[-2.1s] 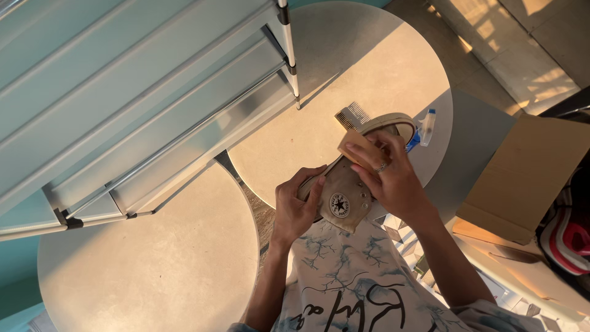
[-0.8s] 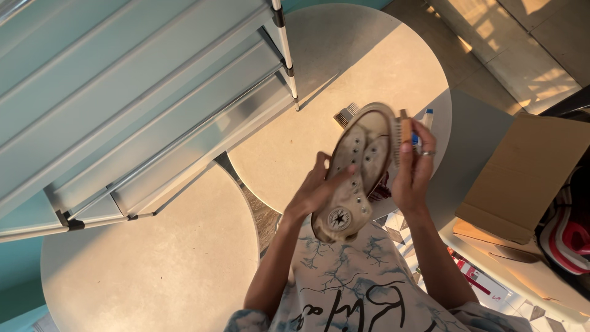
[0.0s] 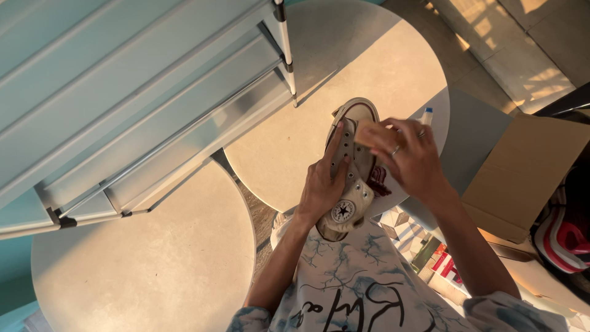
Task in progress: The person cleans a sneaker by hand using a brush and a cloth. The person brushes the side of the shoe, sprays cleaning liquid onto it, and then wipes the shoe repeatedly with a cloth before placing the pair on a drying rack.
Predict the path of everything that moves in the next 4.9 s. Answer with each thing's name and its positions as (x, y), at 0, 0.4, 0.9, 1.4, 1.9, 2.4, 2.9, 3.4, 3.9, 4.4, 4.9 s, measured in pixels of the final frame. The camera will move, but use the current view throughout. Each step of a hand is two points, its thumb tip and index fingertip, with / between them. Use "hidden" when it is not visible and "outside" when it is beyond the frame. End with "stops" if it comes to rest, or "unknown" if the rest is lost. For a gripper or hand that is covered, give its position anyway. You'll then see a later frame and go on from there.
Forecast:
beige high-top sneaker: (352, 170) (348, 176) (348, 180) (346, 178) (347, 182) (346, 178) (346, 172) (342, 169) (356, 157) (350, 168) (338, 170)
small wooden brush: (374, 136) (373, 139) (360, 157) (367, 146) (363, 143) (369, 126) (371, 144) (369, 156) (356, 174) (372, 147) (357, 153)
left hand: (344, 163)/(337, 127) (346, 167)/(338, 132) (345, 166)/(337, 131) (342, 169)/(337, 133) (347, 170)/(343, 134) (342, 169)/(337, 132) (326, 150)/(329, 128) (326, 149)/(321, 126) (366, 202)/(336, 123) (339, 193)/(329, 120) (331, 191)/(319, 128)
right hand: (373, 153)/(367, 127) (370, 154)/(367, 128) (367, 175)/(356, 153) (373, 157)/(365, 135) (376, 156)/(368, 133) (377, 137)/(374, 116) (374, 159)/(370, 134) (375, 174)/(363, 148) (359, 198)/(347, 171) (381, 162)/(374, 139) (362, 172)/(350, 151)

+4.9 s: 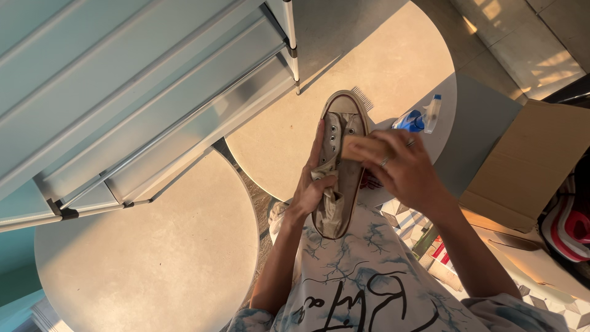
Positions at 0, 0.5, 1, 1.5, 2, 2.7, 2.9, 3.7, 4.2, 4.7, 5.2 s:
beige high-top sneaker: (339, 164) (303, 175) (293, 181) (302, 171) (330, 162) (323, 135) (321, 135) (333, 128) (341, 114) (348, 91) (337, 76)
small wooden brush: (363, 149) (359, 138) (312, 141) (320, 148) stops
blue spray bottle: (419, 118) (419, 118) (419, 118) (419, 118) (452, 91) hidden hidden hidden (375, 149) (393, 155) (381, 167)
left hand: (332, 186)/(319, 122) (292, 179)/(278, 141) (284, 182)/(267, 150) (273, 164)/(278, 138) (312, 153)/(310, 125) (308, 126)/(288, 95) (309, 133)/(299, 108) (318, 133)/(306, 112) (336, 124)/(320, 105) (347, 118)/(329, 99) (326, 78)/(306, 77)
right hand: (364, 166)/(352, 145) (372, 131)/(358, 132) (310, 135)/(313, 133) (380, 131)/(395, 132) (414, 99)/(433, 86) (369, 154)/(374, 149) (347, 164)/(351, 166) (347, 123)/(353, 130) (342, 117)/(351, 131) (336, 122)/(344, 128) (332, 145)/(344, 158)

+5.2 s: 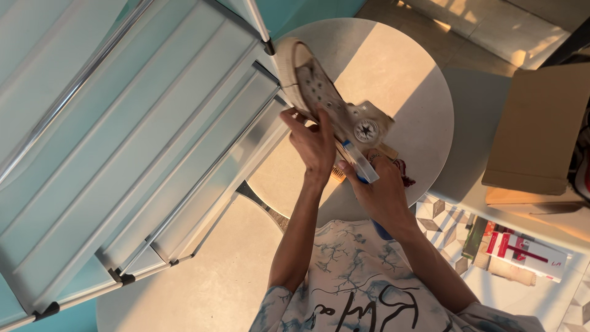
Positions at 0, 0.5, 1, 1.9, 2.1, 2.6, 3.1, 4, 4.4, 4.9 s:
beige high-top sneaker: (330, 101) (327, 98) (334, 110) (326, 161) (319, 175) (327, 169) (326, 164) (348, 154) (341, 156) (334, 131)
blue spray bottle: (369, 184) (399, 199) (417, 200) (437, 112) (434, 106) (432, 107) (421, 117) stops
dark red checked cloth: (399, 169) (399, 169) (399, 169) (399, 169) (399, 169) (399, 169) (399, 169) (367, 93) (353, 117) (390, 162)
left hand: (321, 107)/(303, 110) (313, 102)/(299, 106) (317, 111)/(310, 104) (313, 157)/(310, 147) (303, 170)/(298, 161) (313, 163)/(310, 154) (311, 160)/(310, 153) (329, 137)/(321, 104) (318, 126)/(313, 94) (310, 114)/(298, 86)
right hand: (341, 165)/(357, 174) (368, 181)/(377, 183) (383, 183)/(391, 191) (417, 99)/(417, 101) (423, 94)/(426, 94) (414, 104)/(421, 101) (365, 181)/(393, 151) (370, 120)/(397, 81) (349, 155)/(336, 128) (418, 165)/(403, 138)

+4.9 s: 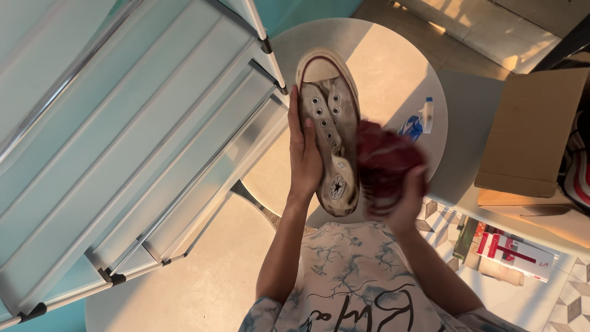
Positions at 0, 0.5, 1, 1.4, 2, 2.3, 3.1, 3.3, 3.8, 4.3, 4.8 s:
beige high-top sneaker: (331, 134) (338, 152) (327, 135) (343, 145) (326, 131) (340, 141) (317, 126) (314, 123) (372, 152) (365, 178) (367, 177)
dark red checked cloth: (387, 166) (356, 118) (366, 160) (377, 123) (362, 171) (396, 157) (379, 190) (379, 193) (448, 128) (417, 116) (382, 140)
left hand: (307, 117)/(295, 87) (319, 130)/(308, 98) (307, 128)/(287, 100) (323, 134)/(308, 100) (304, 122)/(285, 93) (319, 128)/(306, 96) (292, 119)/(281, 101) (292, 131)/(276, 119) (324, 205)/(321, 157) (379, 171)/(362, 159) (340, 149)/(354, 147)
right hand: (415, 169)/(400, 142) (348, 147)/(340, 122) (371, 173)/(365, 162) (360, 140)/(368, 103) (351, 190)/(348, 172) (385, 166)/(384, 146) (382, 197)/(373, 186) (420, 187)/(408, 168) (445, 117)/(445, 114) (393, 119)/(410, 101) (379, 156)/(381, 126)

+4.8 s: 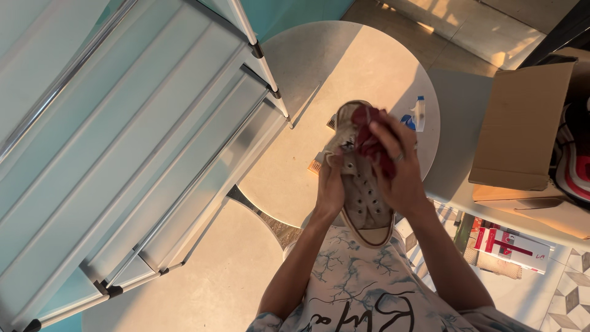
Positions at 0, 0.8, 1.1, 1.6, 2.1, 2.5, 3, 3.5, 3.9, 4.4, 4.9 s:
beige high-top sneaker: (361, 175) (346, 171) (340, 159) (345, 169) (348, 174) (328, 150) (340, 169) (347, 179) (334, 164) (343, 168) (341, 164)
dark red checked cloth: (374, 138) (358, 143) (365, 182) (361, 145) (373, 138) (355, 181) (359, 151) (377, 132) (359, 171) (363, 147) (383, 152)
left hand: (334, 149)/(347, 147) (319, 141)/(333, 140) (319, 140)/(324, 146) (321, 137)/(331, 141) (326, 140)/(337, 151) (304, 128)/(314, 133) (315, 141)/(328, 137) (329, 154)/(337, 158) (306, 139)/(322, 137) (320, 142)/(328, 134) (311, 136)/(320, 134)
right hand: (372, 155)/(373, 125) (351, 165)/(350, 133) (360, 200)/(357, 174) (355, 167)/(353, 135) (370, 158)/(371, 127) (355, 202)/(347, 174) (353, 172)/(351, 145) (379, 148)/(382, 117) (356, 192)/(352, 165) (355, 167)/(354, 141) (378, 165)/(381, 141)

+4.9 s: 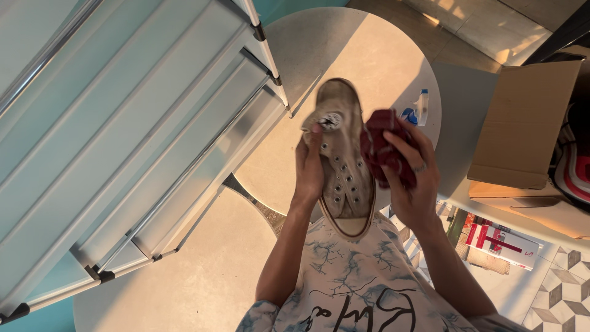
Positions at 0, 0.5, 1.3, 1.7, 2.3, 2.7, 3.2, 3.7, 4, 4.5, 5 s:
beige high-top sneaker: (343, 159) (332, 148) (334, 163) (345, 173) (354, 178) (334, 158) (346, 172) (343, 174) (338, 153) (345, 184) (326, 157)
dark red checked cloth: (389, 148) (367, 177) (368, 167) (375, 144) (394, 133) (365, 180) (376, 162) (394, 136) (367, 172) (382, 150) (385, 158)
left hand: (314, 128)/(323, 127) (304, 128)/(312, 118) (309, 134)/(322, 136) (324, 148)/(331, 140) (339, 146)/(346, 156) (308, 132)/(322, 134) (327, 144)/(337, 144) (333, 156)/(342, 148) (319, 134)/(328, 126) (338, 172)/(345, 154) (326, 139)/(295, 124)
right hand: (382, 160)/(388, 136) (361, 193)/(362, 170) (368, 181)/(366, 157) (367, 161)/(372, 135) (385, 148)/(396, 122) (357, 197)/(359, 174) (366, 176)/(373, 155) (380, 158)/(392, 130) (357, 186)/(366, 168) (385, 171)/(369, 145) (375, 161)/(382, 138)

